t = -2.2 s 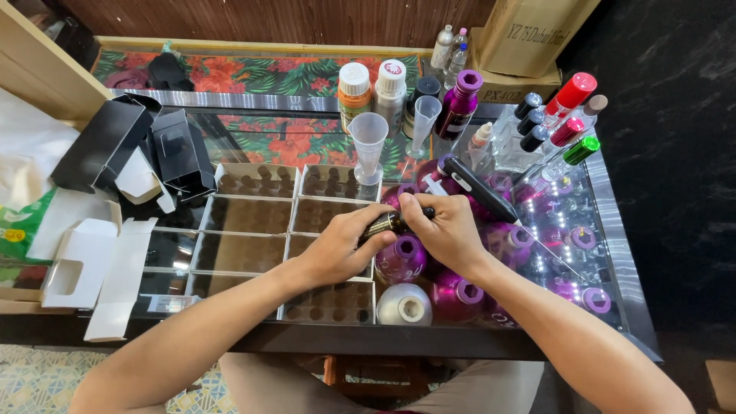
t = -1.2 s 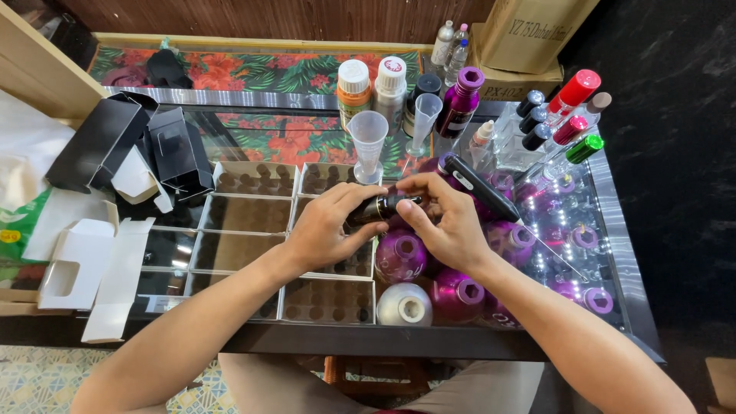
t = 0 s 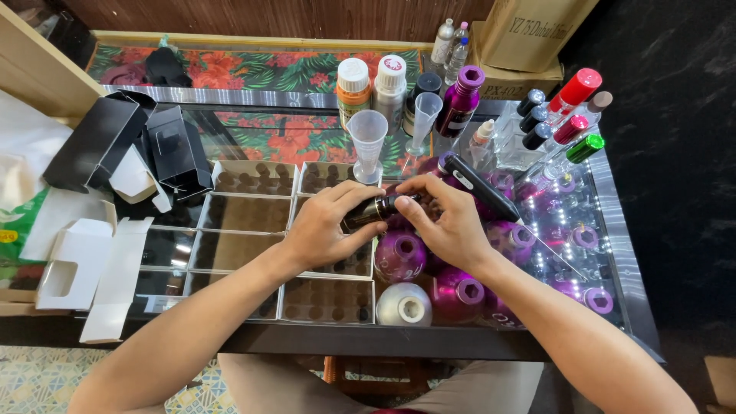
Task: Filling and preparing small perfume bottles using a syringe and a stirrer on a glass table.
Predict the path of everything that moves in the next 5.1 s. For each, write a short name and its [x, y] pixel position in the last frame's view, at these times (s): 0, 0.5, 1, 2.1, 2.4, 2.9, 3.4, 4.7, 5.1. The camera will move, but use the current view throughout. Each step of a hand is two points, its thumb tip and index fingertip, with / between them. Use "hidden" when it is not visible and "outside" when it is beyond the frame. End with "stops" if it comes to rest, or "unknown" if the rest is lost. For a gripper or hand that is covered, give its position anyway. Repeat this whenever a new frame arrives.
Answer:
dark glass dropper bottle: [365, 213] [362, 212] [364, 206] [359, 201] [358, 203] [357, 203] [361, 211] [314, 165] [309, 146]
black dropper cap: [397, 204] [399, 198] [410, 190] [393, 193] [420, 181] [409, 182] [396, 202] [319, 140] [305, 130]
left hand: [388, 225]/[386, 192] [387, 225]/[385, 191] [385, 218]/[385, 184] [377, 213]/[374, 181] [379, 214]/[375, 180] [378, 214]/[374, 181] [384, 222]/[384, 188] [331, 166]/[315, 143] [323, 151]/[306, 129]
right hand: [401, 200]/[398, 190] [409, 200]/[407, 175] [412, 195]/[414, 176] [405, 191]/[401, 185] [434, 178]/[425, 169] [420, 180]/[425, 157] [404, 205]/[406, 194] [421, 185]/[406, 175] [407, 195]/[402, 191]

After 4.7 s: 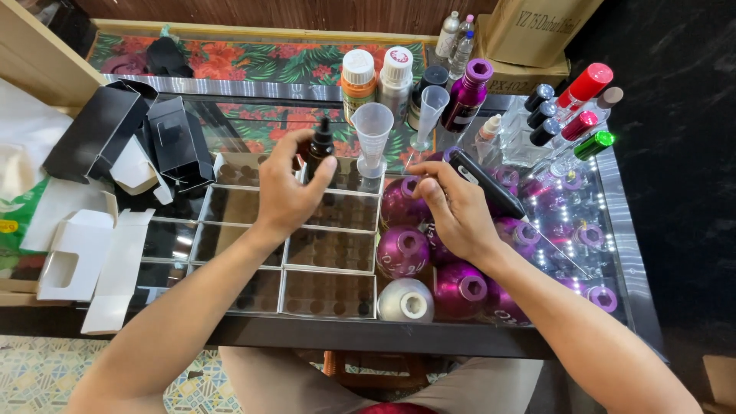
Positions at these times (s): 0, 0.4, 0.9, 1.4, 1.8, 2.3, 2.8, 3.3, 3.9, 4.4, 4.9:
dark glass dropper bottle: [317, 159] [313, 140] [313, 139] [313, 139] [313, 139] [313, 139] [307, 137] [280, 136] stops
black dropper cap: [323, 133] [309, 122] [307, 120] [307, 120] [307, 120] [307, 120] [300, 118] [271, 117] stops
square clear glass perfume bottle: [524, 153] [524, 153] [524, 153] [524, 153] [524, 153] [524, 153] [524, 153] [524, 153] hidden hidden [498, 158]
black perfume bottle cap: [544, 132] [544, 132] [544, 132] [544, 132] [544, 132] [544, 132] [544, 132] [544, 132] [550, 132] [546, 133] [506, 135]
black handheld electric stirrer: [489, 184] [489, 184] [489, 184] [515, 208] hidden hidden hidden hidden [498, 190] stops
clear plastic syringe with needle: hidden hidden [441, 173] [447, 186] hidden hidden hidden hidden [475, 201] stops
left hand: [335, 160]/[319, 137] [327, 145]/[309, 122] [314, 138]/[281, 125] [371, 196]/[371, 177] [372, 201]/[370, 175] [336, 179]/[340, 171] [338, 182]/[328, 146] [313, 178]/[307, 150] [382, 220]/[388, 214] stops
right hand: [427, 180]/[411, 170] [412, 190]/[406, 186] [402, 198]/[407, 196] [434, 186]/[440, 160] [457, 187]/[458, 173] [433, 190]/[446, 167] [430, 192]/[445, 168] [442, 179]/[459, 161] [518, 158]/[534, 126] [520, 166]/[530, 133] [501, 148]/[505, 112]

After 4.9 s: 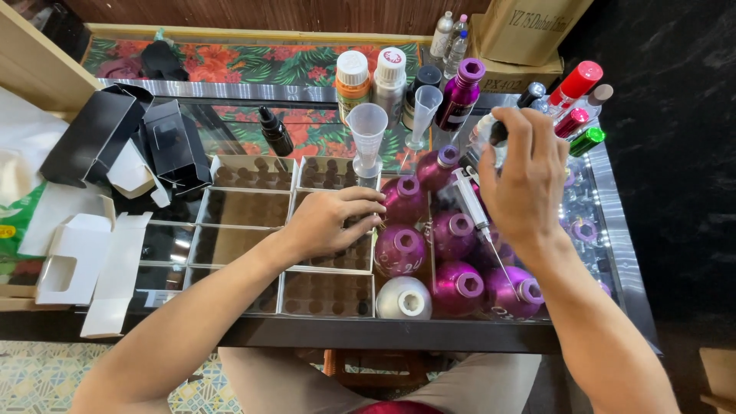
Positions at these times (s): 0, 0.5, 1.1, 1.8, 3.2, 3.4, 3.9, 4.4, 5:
square clear glass perfume bottle: [491, 155] [389, 204] [385, 206] [384, 212] [384, 210] [388, 211] [383, 211] stops
black perfume bottle cap: [498, 132] [396, 191] [392, 195] [398, 202] [396, 201] [396, 199] [402, 201] [425, 168] [424, 165]
left hand: [379, 219]/[383, 213] [389, 222]/[389, 182] [383, 219]/[380, 196] [385, 224]/[387, 195] [382, 221]/[388, 193] [381, 221]/[384, 194] [384, 220]/[387, 194] [383, 219]/[380, 191] [389, 221]/[386, 193]
right hand: [494, 146]/[498, 110] [390, 209]/[389, 169] [394, 202]/[382, 177] [389, 217]/[393, 186] [391, 216]/[392, 181] [391, 218]/[387, 175] [393, 217]/[407, 183] [422, 179]/[425, 155] [394, 189]/[408, 203]

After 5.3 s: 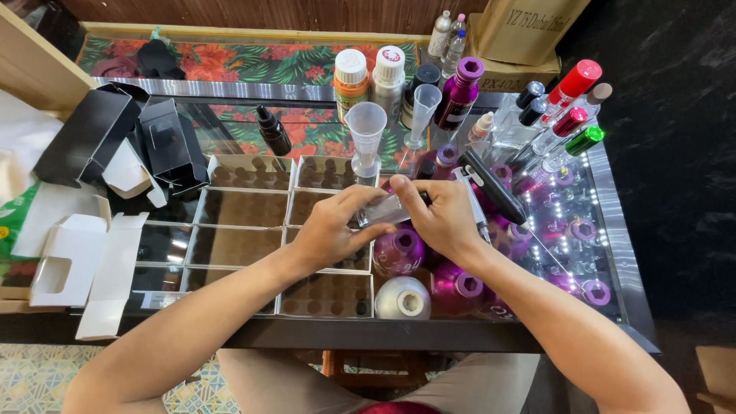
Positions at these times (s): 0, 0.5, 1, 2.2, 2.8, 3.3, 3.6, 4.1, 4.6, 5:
square clear glass perfume bottle: [383, 210] [382, 212] [375, 200] [367, 203] [382, 197] [385, 205] [385, 205] [386, 201] stops
black spray pump with dip tube: hidden hidden [405, 177] [419, 167] [431, 157] [427, 149] stops
small clear plastic funnel: hidden hidden hidden hidden hidden hidden hidden hidden [462, 142] [406, 172]
left hand: [392, 224]/[386, 195] [381, 211]/[389, 196] [374, 193]/[380, 184] [370, 193]/[373, 194] [379, 206]/[379, 186] [377, 219]/[374, 195] [380, 220]/[376, 196] [383, 216]/[378, 191] stops
right hand: [399, 180]/[421, 219] [404, 180]/[419, 213] [404, 183]/[407, 156] [431, 162]/[420, 158] [427, 171]/[432, 147] [422, 174]/[430, 143] [450, 151]/[453, 130] [485, 151]/[482, 140] [476, 148]/[475, 148] [414, 179]/[414, 177]

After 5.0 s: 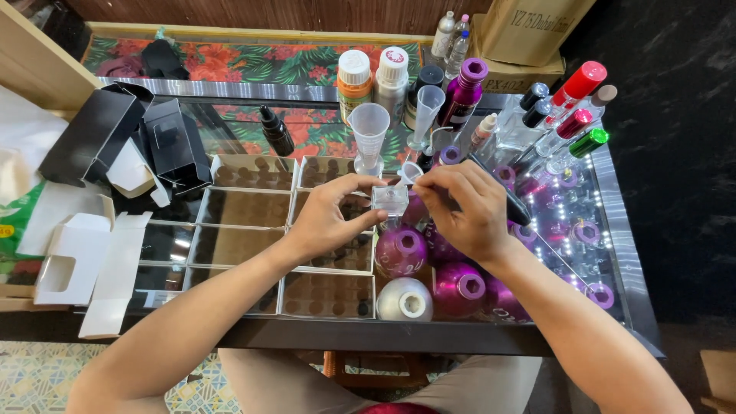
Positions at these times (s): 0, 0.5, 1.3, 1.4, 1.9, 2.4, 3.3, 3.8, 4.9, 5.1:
small clear plastic funnel: [409, 174] [394, 189] [392, 190] stops
large conical plastic measuring cup: [369, 136] [369, 136] [367, 149] [367, 149] [360, 157] [352, 158] [353, 162] stops
left hand: [390, 214]/[387, 181] [369, 188]/[359, 170] [362, 186]/[350, 130] [358, 182]/[349, 131] [363, 178]/[360, 137] [359, 176]/[344, 138] [354, 172]/[352, 144] [351, 170]/[355, 148] stops
right hand: [416, 180]/[417, 178] [392, 207]/[405, 159] [387, 211]/[383, 175] [386, 211]/[384, 176] [391, 203]/[389, 181] [389, 198]/[387, 182] [390, 202]/[384, 188] stops

